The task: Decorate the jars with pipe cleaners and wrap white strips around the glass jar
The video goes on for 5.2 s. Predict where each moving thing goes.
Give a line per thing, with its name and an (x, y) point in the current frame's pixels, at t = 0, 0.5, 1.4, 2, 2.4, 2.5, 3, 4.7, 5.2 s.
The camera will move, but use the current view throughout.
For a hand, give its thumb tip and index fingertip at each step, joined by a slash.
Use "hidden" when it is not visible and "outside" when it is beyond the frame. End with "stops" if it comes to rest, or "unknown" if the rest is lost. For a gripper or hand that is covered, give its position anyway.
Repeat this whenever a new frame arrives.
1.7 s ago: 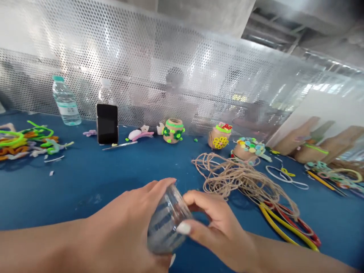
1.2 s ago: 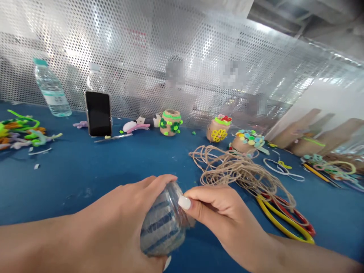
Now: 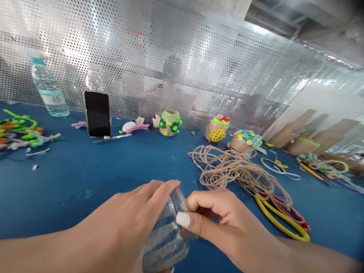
clear glass jar: (165, 234) (162, 243) (163, 255) (169, 264) (169, 260) (168, 259) (169, 254) (169, 250) (167, 234)
left hand: (147, 247)/(181, 189) outside/(183, 199) outside/(189, 226) outside/(187, 272) outside/(189, 266) outside/(195, 249) outside/(196, 244) outside/(195, 247) outside/(187, 202)
right hand: (176, 219)/(197, 234) (199, 225)/(199, 242) (201, 250)/(208, 258) (209, 251)/(221, 263) (212, 251)/(220, 263) (217, 268)/outside (214, 244)/(224, 259) (213, 253)/(222, 267) (176, 259)/(202, 242)

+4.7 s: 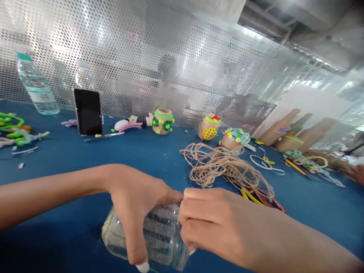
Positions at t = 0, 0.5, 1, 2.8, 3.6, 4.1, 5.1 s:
clear glass jar: (150, 235) (149, 221) (147, 218) (149, 223) (150, 224) (152, 227) (174, 242)
left hand: (136, 264)/(175, 232) (146, 257)/(170, 193) (143, 243)/(166, 190) (140, 240)/(162, 186) (135, 257)/(160, 198) (135, 244)/(167, 190) outside/(179, 201)
right hand: (188, 235)/(197, 247) (151, 240)/(180, 226) (163, 208)/(182, 224) (186, 197)/(182, 218) (180, 203)/(176, 223) (185, 216)/(177, 229) (203, 250)/outside

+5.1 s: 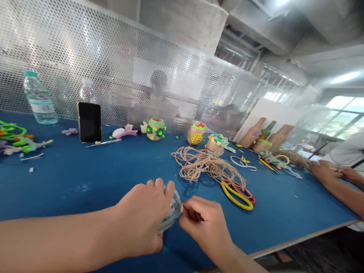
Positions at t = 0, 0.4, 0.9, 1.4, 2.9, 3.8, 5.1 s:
clear glass jar: (168, 211) (169, 213) (169, 218) (167, 218) (165, 226) (165, 223) (161, 224)
left hand: (157, 230)/(171, 187) (155, 232)/(173, 189) (155, 237)/(175, 189) (150, 244)/(173, 190) (151, 242)/(175, 194) (148, 247)/(175, 195) (146, 247)/(176, 192)
right hand: (186, 212)/(189, 226) (194, 199)/(185, 204) (186, 215)/(177, 220) (187, 215)/(179, 223) (173, 218)/(181, 227) (186, 210)/(185, 233) (183, 212)/(182, 227)

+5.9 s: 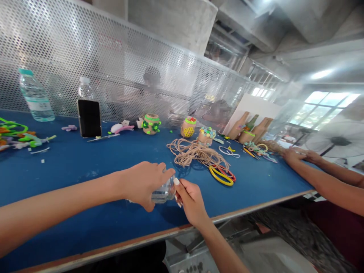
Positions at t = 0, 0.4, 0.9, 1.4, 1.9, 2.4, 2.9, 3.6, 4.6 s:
right hand: (175, 179)/(177, 197) (175, 190)/(173, 194) (173, 192)/(174, 199) (172, 194)/(174, 198) (175, 196)/(177, 204) (175, 196)/(172, 197) (177, 195)/(179, 204) (180, 191)/(176, 197) (177, 184)/(176, 194)

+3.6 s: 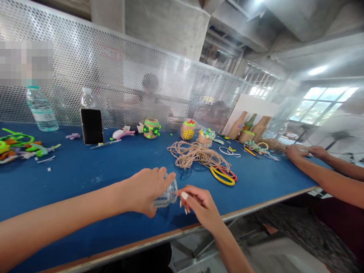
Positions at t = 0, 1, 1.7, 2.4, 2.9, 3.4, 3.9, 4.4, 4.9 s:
clear glass jar: (164, 196) (161, 192) (162, 195) (163, 197) (165, 198) (163, 196) (143, 177) (145, 163) (147, 167)
translucent white tape strip: hidden hidden hidden (175, 187) (176, 182) (172, 173) (155, 157) (147, 146) (149, 148)
left hand: (150, 210)/(173, 175) (152, 209)/(171, 173) (150, 210)/(172, 175) (149, 211)/(171, 177) (154, 207)/(174, 180) (174, 181)/(170, 182) (150, 150)/(150, 159) (145, 140)/(145, 150) (151, 141)/(151, 151)
right hand: (180, 192)/(177, 198) (178, 185)/(177, 195) (179, 192)/(177, 201) (179, 181)/(182, 190) (178, 173)/(182, 181) (174, 163)/(177, 171) (162, 160)/(166, 136) (158, 170)/(145, 144) (154, 175)/(146, 153)

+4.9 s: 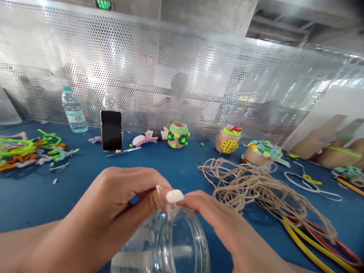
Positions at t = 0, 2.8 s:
clear glass jar: (162, 246) (193, 244)
translucent white tape strip: (169, 209) (155, 166)
left hand: (176, 187)/(174, 212) (116, 126)/(116, 143)
right hand: outside/(164, 196) (231, 246)/(190, 191)

